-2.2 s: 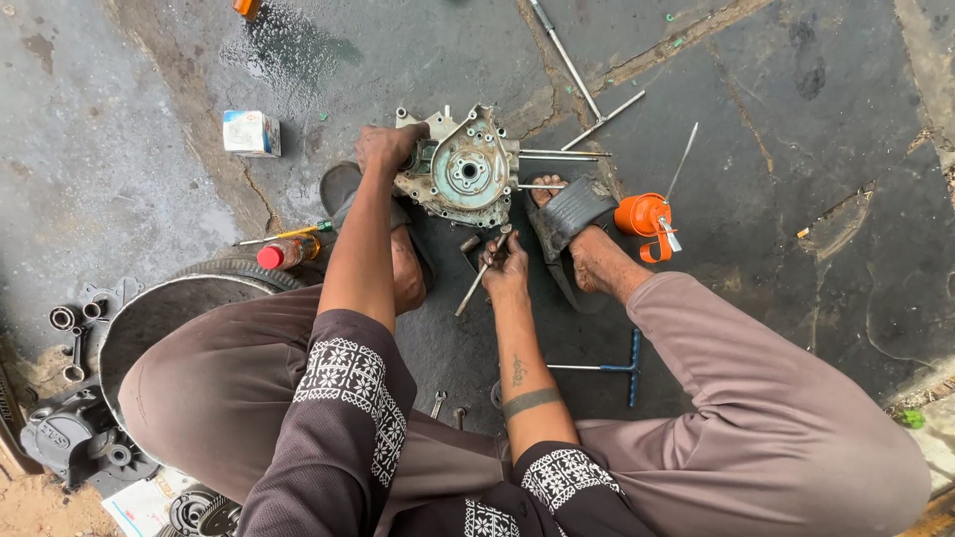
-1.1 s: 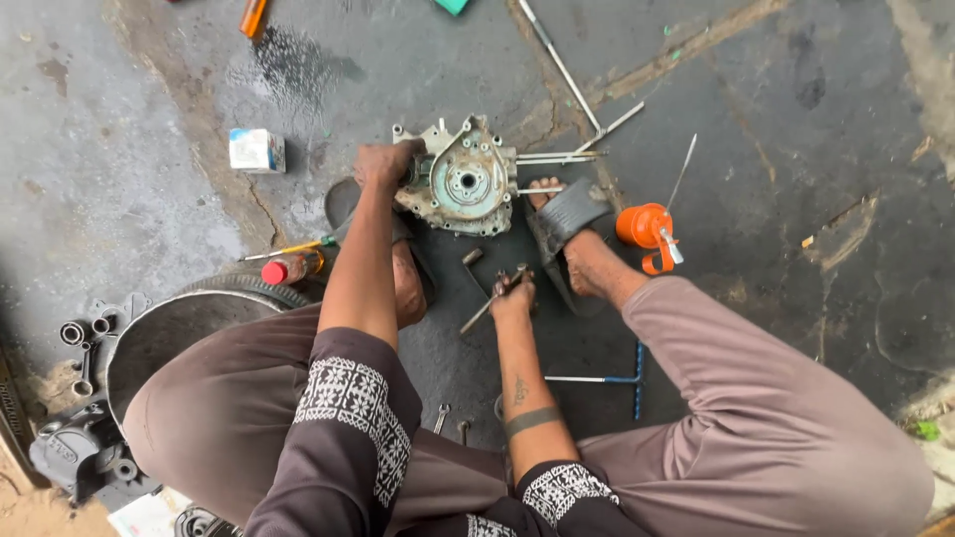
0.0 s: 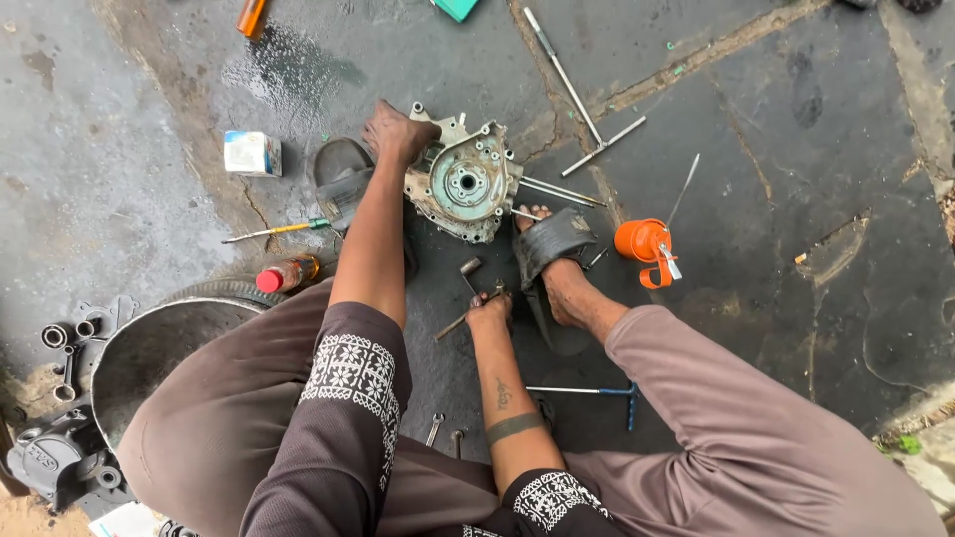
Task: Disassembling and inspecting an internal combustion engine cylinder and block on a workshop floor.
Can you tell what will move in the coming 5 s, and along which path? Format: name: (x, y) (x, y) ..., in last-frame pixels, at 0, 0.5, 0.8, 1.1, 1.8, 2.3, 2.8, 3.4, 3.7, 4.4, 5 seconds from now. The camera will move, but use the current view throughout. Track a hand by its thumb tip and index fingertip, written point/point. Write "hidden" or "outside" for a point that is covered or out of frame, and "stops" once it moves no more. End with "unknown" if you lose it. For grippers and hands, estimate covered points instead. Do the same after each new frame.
metal engine crankcase with long studs: (464, 179) (463, 181) (462, 182) (462, 172) (461, 158) (462, 165) (457, 186) (439, 169) (423, 187) (417, 175) (418, 174)
steel wrench handle with chrome socket: (466, 315) (456, 299) (459, 322) (464, 306) (476, 310) (496, 333) (496, 333) (500, 286) (489, 323) stops
left hand: (435, 133)/(386, 111) (434, 133)/(373, 103) (432, 132)/(371, 103) (429, 129)/(371, 101) (427, 117)/(371, 94) (420, 120)/(388, 124) (409, 157)/(377, 159) (447, 200)/(406, 197) (415, 221)/(388, 223) (376, 188)/(387, 199) (370, 186)/(385, 207)
right hand: (509, 286)/(494, 286) (501, 263)/(491, 264) (506, 280)/(490, 283) (507, 257)/(495, 269) (506, 260)/(506, 270) (509, 225)/(512, 208) (502, 243)/(516, 204) (466, 301)/(468, 296) (537, 219)/(524, 228) (540, 185)/(543, 178) (528, 181)/(518, 170)

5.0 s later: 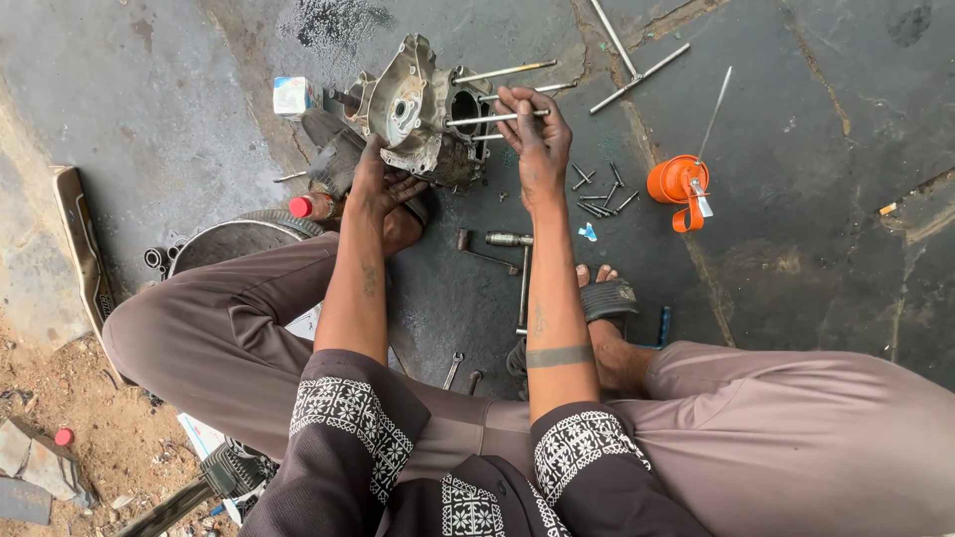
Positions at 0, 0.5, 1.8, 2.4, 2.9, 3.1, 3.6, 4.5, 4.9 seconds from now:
metal engine crankcase with long studs: (415, 113) (426, 131) (444, 143) (459, 142) (445, 140) (443, 141) (429, 146) (430, 154) (433, 160)
left hand: (377, 134)/(400, 158) (415, 163)/(423, 172) (439, 180)/(430, 185) (437, 217)/(426, 201) (352, 119)/(386, 143) (358, 123)/(380, 143) (360, 141)/(376, 145) (376, 188)/(382, 179) (385, 194)/(393, 184)
right hand: (519, 105)/(509, 94) (581, 121)/(583, 139) (577, 126)/(581, 141) (583, 109)/(581, 113) (553, 72)/(557, 118) (551, 72)/(558, 104) (536, 95)/(558, 121) (543, 115)/(567, 118) (549, 135)/(565, 136)

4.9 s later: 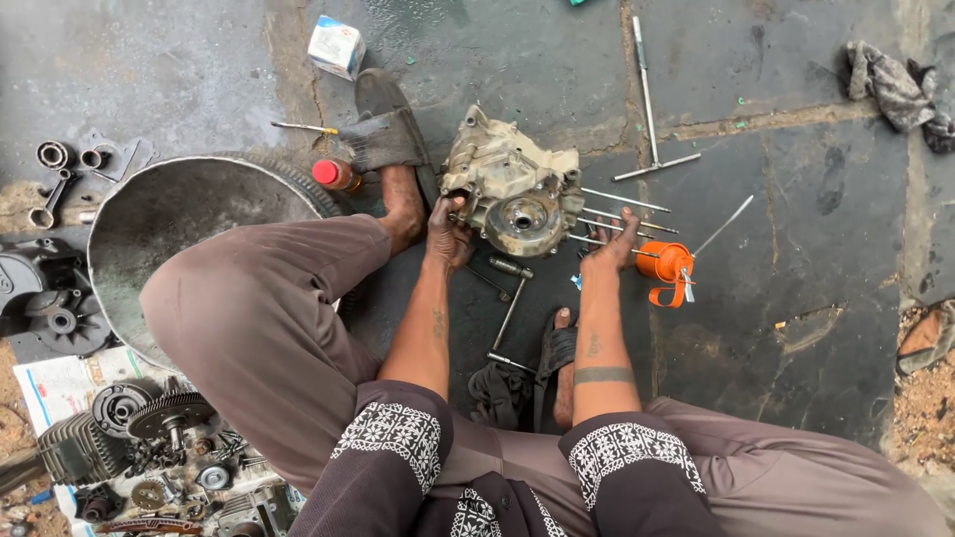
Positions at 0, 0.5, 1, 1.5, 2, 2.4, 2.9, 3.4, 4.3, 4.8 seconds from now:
metal engine crankcase with long studs: (510, 186) (516, 187) (521, 195) (515, 177) (524, 171) (515, 158) (529, 146) (570, 143) (574, 131) (551, 117)
left hand: (457, 201)/(459, 191) (449, 197)/(464, 189) (462, 173)/(479, 173) (466, 133)/(475, 142) (458, 88)/(471, 100) (438, 60)/(451, 71) (514, 77)/(505, 61) (504, 190)/(552, 80) (634, 105)/(616, 6) (542, 24)/(494, 3)
right hand: (627, 212)/(626, 213) (627, 223)/(625, 230) (610, 257)/(599, 265) (604, 264)/(599, 261) (608, 265)/(614, 273) (600, 275)/(668, 226) (561, 210)/(624, 195) (614, 158)/(641, 145) outside (646, 136)/(624, 141)

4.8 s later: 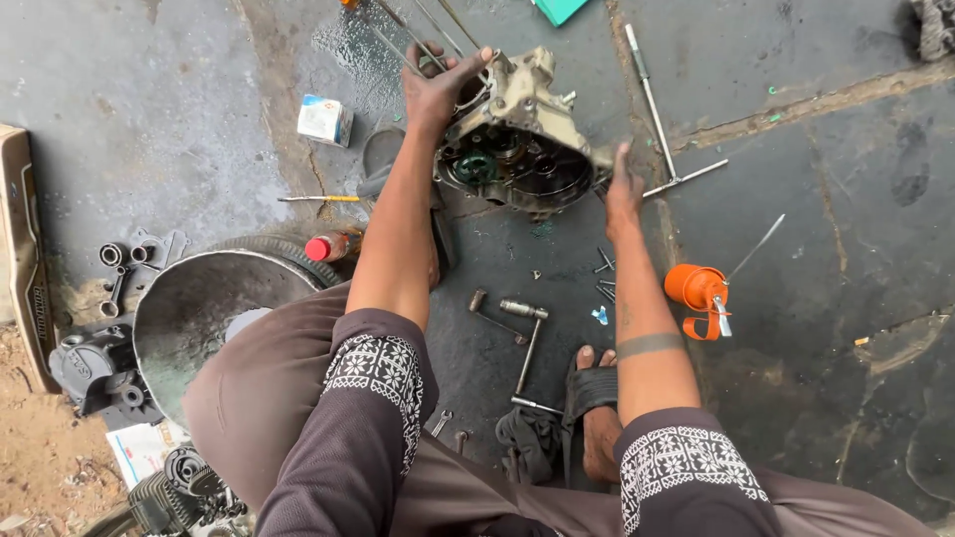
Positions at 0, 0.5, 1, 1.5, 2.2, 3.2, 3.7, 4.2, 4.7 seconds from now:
metal engine crankcase with long studs: (516, 142) (515, 128) (510, 122) (510, 120) (505, 114) (506, 107) (515, 117) (530, 124) (534, 127)
left hand: (482, 59)/(441, 49) (434, 48)/(411, 74) (426, 47)/(404, 71) (424, 44)/(390, 79) (421, 38)/(398, 67) (421, 23)/(386, 61) (433, 37)/(398, 68) (476, 38)/(416, 52) (481, 52)/(425, 61)
right hand: (618, 146)/(602, 154) (591, 141)/(581, 141) (591, 133)/(574, 135) (590, 130)/(574, 133) (585, 125)/(568, 130) (587, 116)/(568, 131) (593, 125)/(585, 129) (601, 146)/(590, 155) (599, 150)/(582, 165)

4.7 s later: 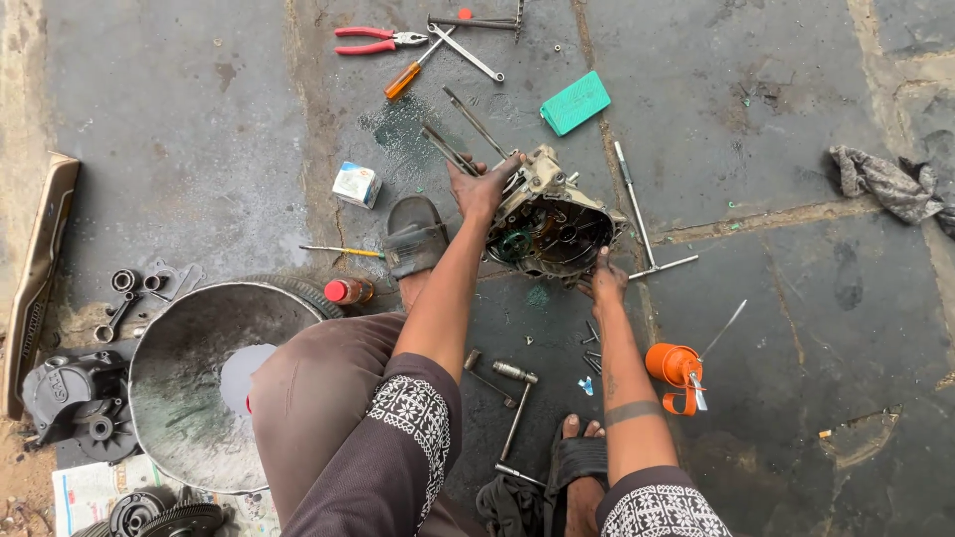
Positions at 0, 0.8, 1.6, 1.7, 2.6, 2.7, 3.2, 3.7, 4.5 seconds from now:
metal engine crankcase with long studs: (552, 221) (575, 207) (574, 203) (576, 204) (585, 210) (582, 212) (584, 214) (584, 210) (579, 207)
long silver T-handle socket wrench: (637, 215) (637, 215) (664, 188) (680, 202) (647, 368) (645, 364) (659, 352) stops
left hand: (519, 158)/(470, 160) (616, 171)/(572, 127) (608, 178)/(562, 126) (605, 180)/(559, 122) (597, 247)/(586, 150) (596, 247)/(584, 152) (611, 251)/(593, 163) (598, 234)/(594, 158) (592, 231)/(589, 161)
right hand: (603, 245)/(587, 257) (605, 284)/(603, 289) (634, 241)/(648, 242) (651, 245)/(663, 247) (657, 381)/(635, 370) (654, 379)/(630, 369) (658, 379)/(631, 367) (661, 375)/(634, 363) (670, 404)/(665, 354)

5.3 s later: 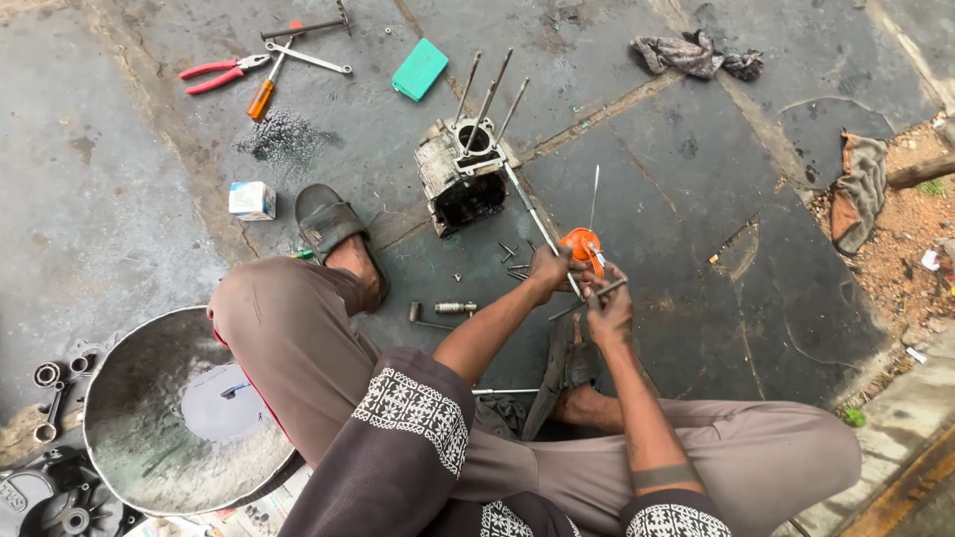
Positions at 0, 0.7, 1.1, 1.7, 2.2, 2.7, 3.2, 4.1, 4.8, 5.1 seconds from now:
left hand: (567, 246)/(570, 253) (578, 260)/(580, 257) (582, 260)/(581, 257) stops
right hand: (586, 293)/(603, 266) (599, 285)/(582, 295) (583, 301)/(600, 296) (594, 294)/(595, 298) (617, 286)/(590, 302) (599, 295)/(606, 292) (592, 294)/(595, 286) (598, 296)/(604, 291) (609, 295)/(607, 296) (589, 294)/(593, 299)

